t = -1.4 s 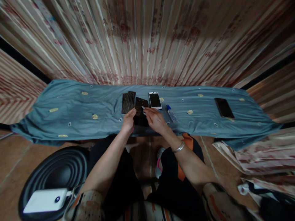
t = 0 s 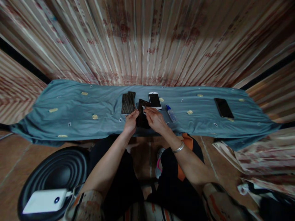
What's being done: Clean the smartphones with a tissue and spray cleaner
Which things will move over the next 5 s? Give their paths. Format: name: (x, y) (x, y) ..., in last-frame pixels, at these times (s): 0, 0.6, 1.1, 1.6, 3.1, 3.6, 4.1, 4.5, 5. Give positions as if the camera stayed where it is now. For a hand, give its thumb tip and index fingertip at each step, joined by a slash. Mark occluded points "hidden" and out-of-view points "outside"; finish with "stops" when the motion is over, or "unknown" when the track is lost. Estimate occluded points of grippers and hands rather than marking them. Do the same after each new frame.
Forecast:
black smartphone: (143, 113) (143, 113) (144, 115) (144, 115) (139, 111) stops
white tissue: (144, 111) (143, 111) (142, 111) (140, 111) (134, 118) (133, 120) (133, 122) stops
left hand: (140, 111)/(140, 110) (140, 111)/(141, 110) (142, 112)/(142, 112) (141, 112)/(142, 112) (135, 110)/(136, 109) (134, 109)/(135, 108) stops
right hand: (146, 114)/(141, 111) (145, 114)/(140, 111) (145, 114)/(139, 111) (143, 114)/(136, 111) (137, 119)/(132, 120) (135, 121)/(130, 122) (135, 123)/(133, 128) stops

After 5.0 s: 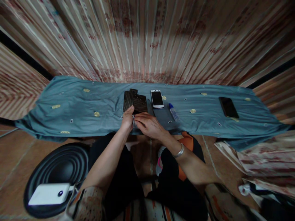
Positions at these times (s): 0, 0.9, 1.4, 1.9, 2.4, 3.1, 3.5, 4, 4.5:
right hand: (135, 122)/(133, 125) (137, 120)/(136, 124) (138, 119)/(137, 123) stops

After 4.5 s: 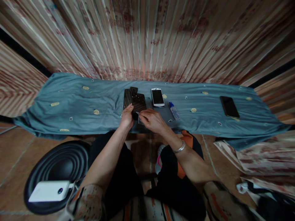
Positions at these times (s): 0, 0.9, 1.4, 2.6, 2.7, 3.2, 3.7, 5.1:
black smartphone: (139, 106) (139, 106) (139, 106) (133, 104) (133, 104) (133, 104) (132, 104) (141, 105)
white tissue: (138, 117) (142, 113) (143, 112) (138, 113) (137, 113) (129, 115) (137, 112) (147, 112)
left hand: (135, 105)/(135, 103) (134, 106)/(134, 103) (134, 105)/(135, 103) (131, 102)/(132, 102) (130, 103)/(131, 102) (128, 105)/(129, 102) (129, 104)/(130, 102) (135, 104)/(135, 101)
right hand: (139, 116)/(138, 119) (143, 113)/(141, 115) (145, 112)/(142, 114) (142, 115)/(135, 112) (140, 115)/(133, 113) (131, 117)/(125, 116) (139, 113)/(134, 112) (149, 111)/(145, 107)

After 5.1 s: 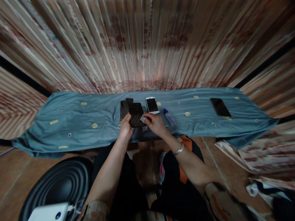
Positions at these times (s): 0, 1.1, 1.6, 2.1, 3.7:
black smartphone: (137, 115) (143, 120) (144, 120) (144, 120) (143, 118)
white tissue: (144, 121) hidden (156, 135) (156, 137) (156, 133)
left hand: (131, 114)/(132, 112) (137, 119)/(138, 119) (138, 120)/(139, 119) (140, 120)/(141, 119) (142, 125)/(141, 126)

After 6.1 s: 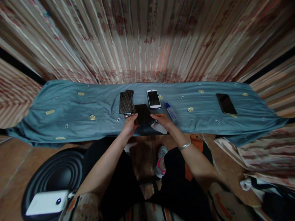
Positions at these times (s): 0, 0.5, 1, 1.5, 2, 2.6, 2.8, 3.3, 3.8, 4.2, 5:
black smartphone: (143, 114) (145, 113) (143, 112) (142, 110) (141, 109) (142, 110) (143, 110) (140, 116) (141, 116) (145, 109) (148, 107)
white tissue: (159, 128) (160, 129) (160, 129) (160, 131) (159, 131) (159, 130) (158, 130) (159, 133) (159, 134) (160, 130) (161, 128)
left hand: (140, 113)/(139, 115) (142, 114)/(141, 115) (141, 113)/(139, 116) (140, 112)/(135, 116) (140, 112)/(135, 117) (141, 112)/(138, 116) (140, 111)/(138, 112) (133, 104)/(131, 106) (134, 103)/(132, 104) (142, 111)/(138, 115) (146, 121)/(145, 116)
right hand: (148, 115)/(149, 119) (150, 117)/(151, 121) (149, 116)/(150, 120) (147, 120)/(151, 124) (147, 120)/(150, 124) (149, 120)/(149, 122) (149, 121)/(151, 124) (148, 125)/(154, 128) (148, 126)/(152, 128) (150, 120)/(153, 123) (153, 117)/(155, 120)

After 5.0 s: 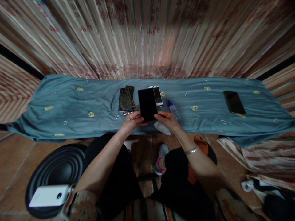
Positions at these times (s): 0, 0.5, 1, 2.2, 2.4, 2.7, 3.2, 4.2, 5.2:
black smartphone: (148, 105) (148, 104) (154, 100) (154, 95) stops
white tissue: (162, 128) (161, 125) (164, 121) (161, 114) (161, 116) (162, 119) (160, 111) (142, 112) (138, 102)
small spray bottle with blue cap: (174, 110) (174, 110) (174, 110) (174, 110) (174, 110) (174, 110) (173, 109) (172, 108) (147, 111)
left hand: (146, 120)/(145, 114) (147, 116)/(146, 113) (153, 108)/(151, 106) (154, 105)/(150, 98) (154, 106)/(150, 97) (154, 107)/(150, 99) (152, 102)/(152, 106) (145, 116)/(141, 109) (138, 102)/(137, 101)
right hand: (154, 115)/(155, 119) (154, 113)/(154, 116) (160, 107)/(158, 111) (159, 99)/(157, 105) (159, 100)/(156, 107) (157, 106)/(156, 112) (160, 101)/(158, 99) (166, 106)/(166, 106) (145, 106)/(144, 104)

